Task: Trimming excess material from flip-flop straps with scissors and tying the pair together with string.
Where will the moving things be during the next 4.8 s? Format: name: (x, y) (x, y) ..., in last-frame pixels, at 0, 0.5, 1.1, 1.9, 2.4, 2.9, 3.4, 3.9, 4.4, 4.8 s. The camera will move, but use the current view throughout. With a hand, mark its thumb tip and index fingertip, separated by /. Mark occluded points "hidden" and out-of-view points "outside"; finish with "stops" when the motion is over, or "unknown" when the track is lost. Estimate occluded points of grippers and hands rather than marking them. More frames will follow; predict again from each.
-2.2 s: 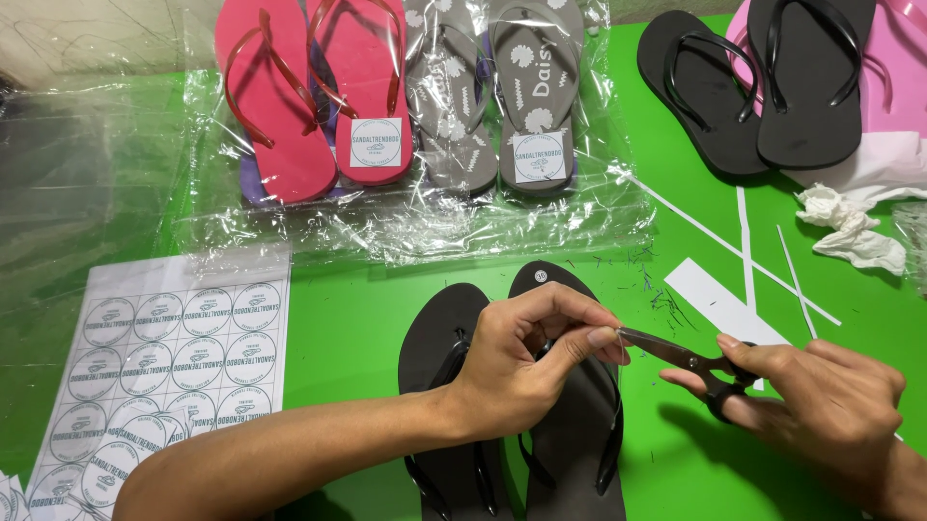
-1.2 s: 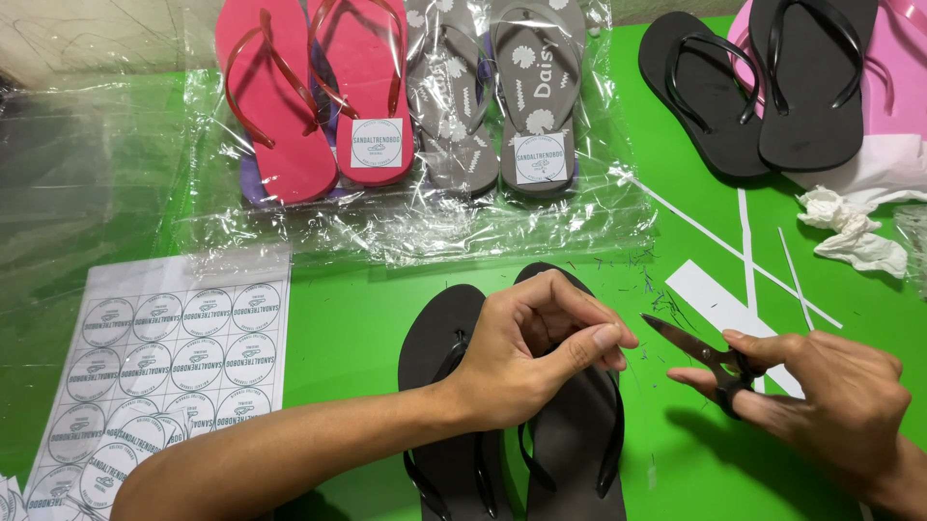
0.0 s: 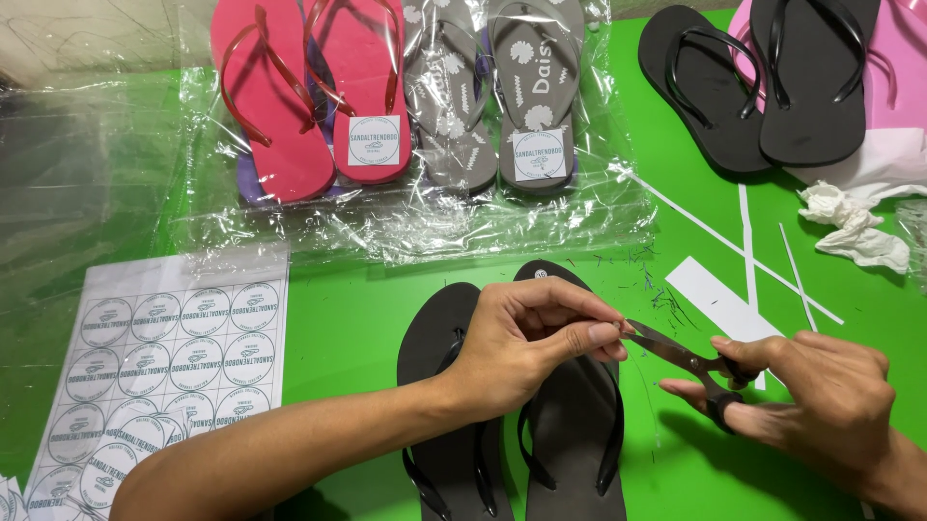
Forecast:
thin white tag string: (646, 388) (677, 406) (666, 411) hidden hidden (636, 396) (634, 399) (615, 382) (679, 405) (627, 395)
right hand: (670, 394)/(731, 348) (677, 385)/(736, 351) (702, 393)/(737, 354) (670, 396)/(729, 353) (672, 391)/(730, 362) (672, 390)/(730, 364) (683, 385)/(736, 358) (693, 385)/(738, 348) (722, 383)/(748, 344) (729, 380)/(745, 343)

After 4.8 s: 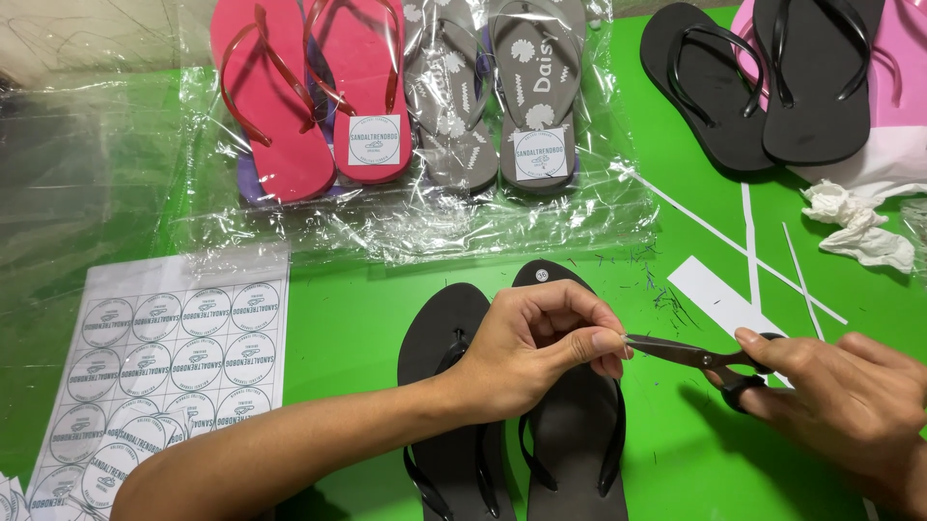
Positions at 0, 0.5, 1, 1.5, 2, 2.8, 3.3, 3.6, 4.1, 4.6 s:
thin white tag string: (629, 398) (648, 424) (645, 423) (630, 411) (622, 406) (620, 410) (608, 411) (621, 406) stops
right hand: (732, 381)/(748, 344) (743, 377)/(749, 338) (726, 386)/(747, 343) (729, 370)/(752, 346) (700, 382)/(747, 356) (740, 382)/(750, 340) (742, 382)/(749, 341) (735, 384)/(763, 342) (736, 387)/(759, 342) (740, 375)/(758, 333)

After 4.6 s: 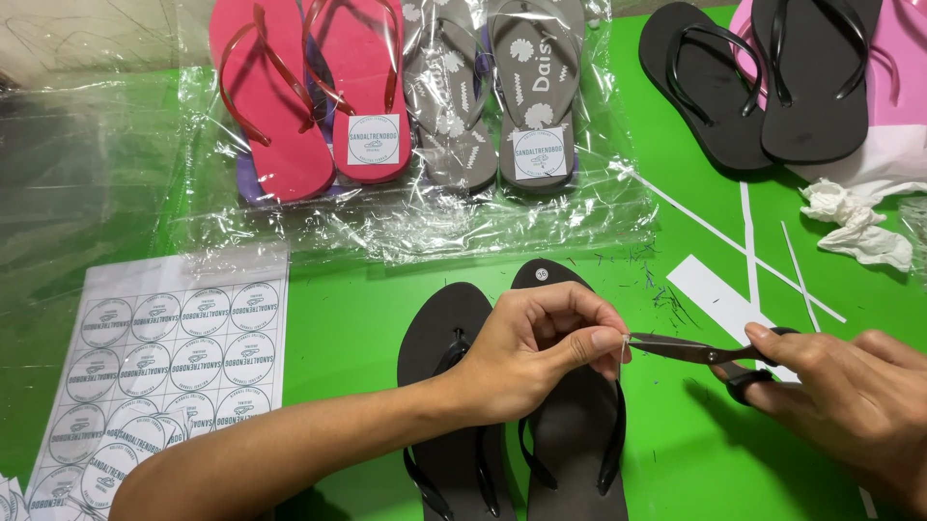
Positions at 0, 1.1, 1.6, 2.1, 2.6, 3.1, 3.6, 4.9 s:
black-handled scissors: (713, 355) (714, 354) (723, 337) (738, 300) (752, 306) (750, 305) (724, 318) (724, 318)
thin white tag string: (620, 405) (633, 422) (639, 419) (652, 374) (489, 409) (394, 470) (447, 434) (482, 425)
left hand: (618, 337)/(623, 337) (618, 336)/(624, 339) (619, 335)/(622, 336) (613, 315)/(615, 308) (433, 376)/(440, 369) (324, 497)/(324, 496) (406, 501)/(427, 499) (440, 456)/(446, 448)
right hand: (740, 375)/(758, 333) (747, 377)/(760, 332) (753, 361)/(776, 321) (776, 350)/(785, 297) (789, 355)/(790, 303) (777, 327)/(774, 285) (497, 430)/(480, 424) (528, 399)/(543, 403)

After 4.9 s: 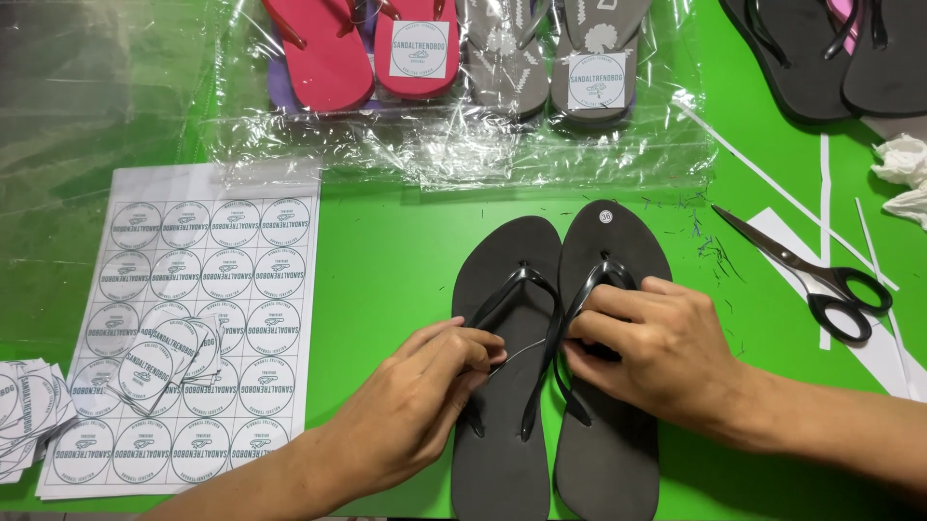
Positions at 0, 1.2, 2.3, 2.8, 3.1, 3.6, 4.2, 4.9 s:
thin white tag string: (521, 352) (583, 326) (573, 330) (572, 338) (569, 326) (575, 335) (574, 344) (560, 389)
plain black flip-flop: (504, 366) (518, 352) (518, 352) (518, 352) (518, 352) (518, 352) (518, 352) (516, 363)
left hand: (482, 375)/(487, 369) (554, 325)/(558, 294) (564, 340)/(559, 312) (562, 342)/(557, 316) (565, 338)/(550, 287) (566, 337)/(553, 271) (569, 344)/(543, 292) (509, 305)/(530, 253)
right hand: (567, 333)/(582, 338) (589, 347)/(588, 319) (583, 353)/(622, 337) (600, 376)/(611, 371) (578, 350)/(615, 340) (582, 352)/(623, 338) (581, 359)/(621, 348) (632, 280)/(613, 231)

